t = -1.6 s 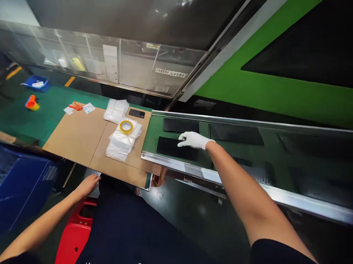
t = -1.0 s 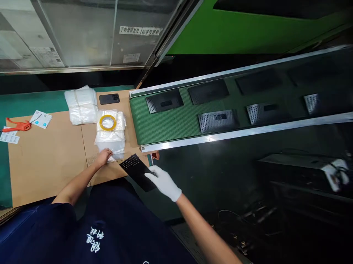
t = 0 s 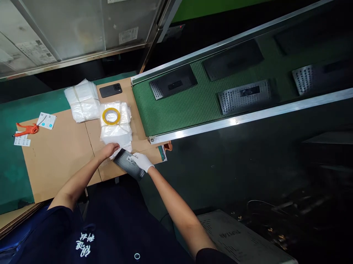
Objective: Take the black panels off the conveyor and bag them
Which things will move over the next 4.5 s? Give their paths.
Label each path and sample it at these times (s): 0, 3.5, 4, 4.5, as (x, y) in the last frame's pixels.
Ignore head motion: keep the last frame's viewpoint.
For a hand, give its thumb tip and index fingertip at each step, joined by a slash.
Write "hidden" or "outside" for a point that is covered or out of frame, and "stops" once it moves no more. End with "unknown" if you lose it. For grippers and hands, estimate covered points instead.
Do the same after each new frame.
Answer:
black perforated panel: (173, 81) hidden (167, 93) (300, 194)

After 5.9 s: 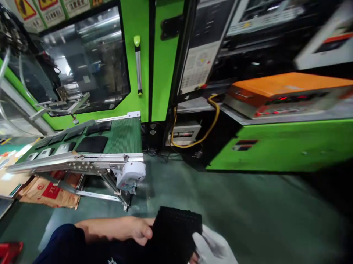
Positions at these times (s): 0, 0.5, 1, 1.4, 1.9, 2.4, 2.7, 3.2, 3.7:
black perforated panel: hidden (199, 171) (194, 148) (200, 139) (204, 145) (208, 144) (209, 141) (209, 144) (208, 150)

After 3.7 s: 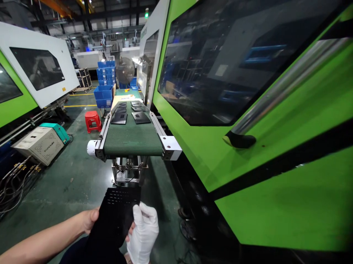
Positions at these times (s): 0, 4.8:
black perforated panel: (115, 222) (117, 85)
right hand: (134, 204)/(137, 209) (116, 85)/(117, 87)

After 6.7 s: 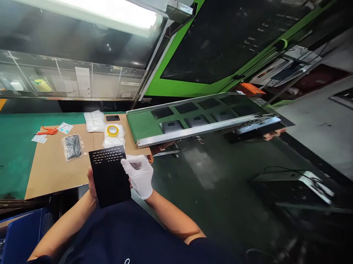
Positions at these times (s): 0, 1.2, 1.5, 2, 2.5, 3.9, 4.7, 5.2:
black perforated panel: (110, 176) (101, 163) (121, 153) (134, 177) (128, 175) (127, 164) stops
left hand: (91, 166)/(117, 165) (87, 157)/(106, 151) (102, 147)/(111, 150) (116, 156)/(117, 156) (116, 155)/(116, 156) (116, 152)/(115, 154) (112, 156)/(113, 156) (111, 153)/(111, 155)
right hand: (122, 159)/(126, 161) (115, 164)/(114, 162) (126, 153)/(125, 160) (139, 173)/(144, 180) (130, 171)/(134, 178) (128, 158)/(131, 163) stops

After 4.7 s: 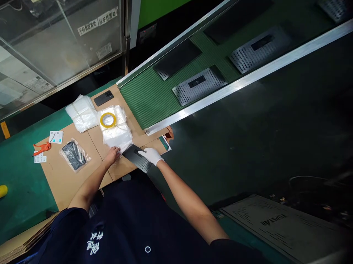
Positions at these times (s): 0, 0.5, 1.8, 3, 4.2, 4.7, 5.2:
black perforated panel: (137, 158) (137, 159) (133, 157) (131, 153) (65, 188) (37, 199) (24, 212)
clear plastic bag: (121, 144) (121, 145) (121, 144) (125, 151) (69, 187) (43, 200) (29, 211)
left hand: (119, 154)/(121, 152) (117, 151)/(118, 153) (114, 156)/(120, 147) (116, 148)/(122, 145) unknown
right hand: (139, 152)/(144, 157) (139, 153)/(144, 158) (135, 152)/(139, 157) (138, 148)/(135, 150) (75, 184)/(83, 176) (45, 191)/(53, 183) (16, 207)/(29, 196)

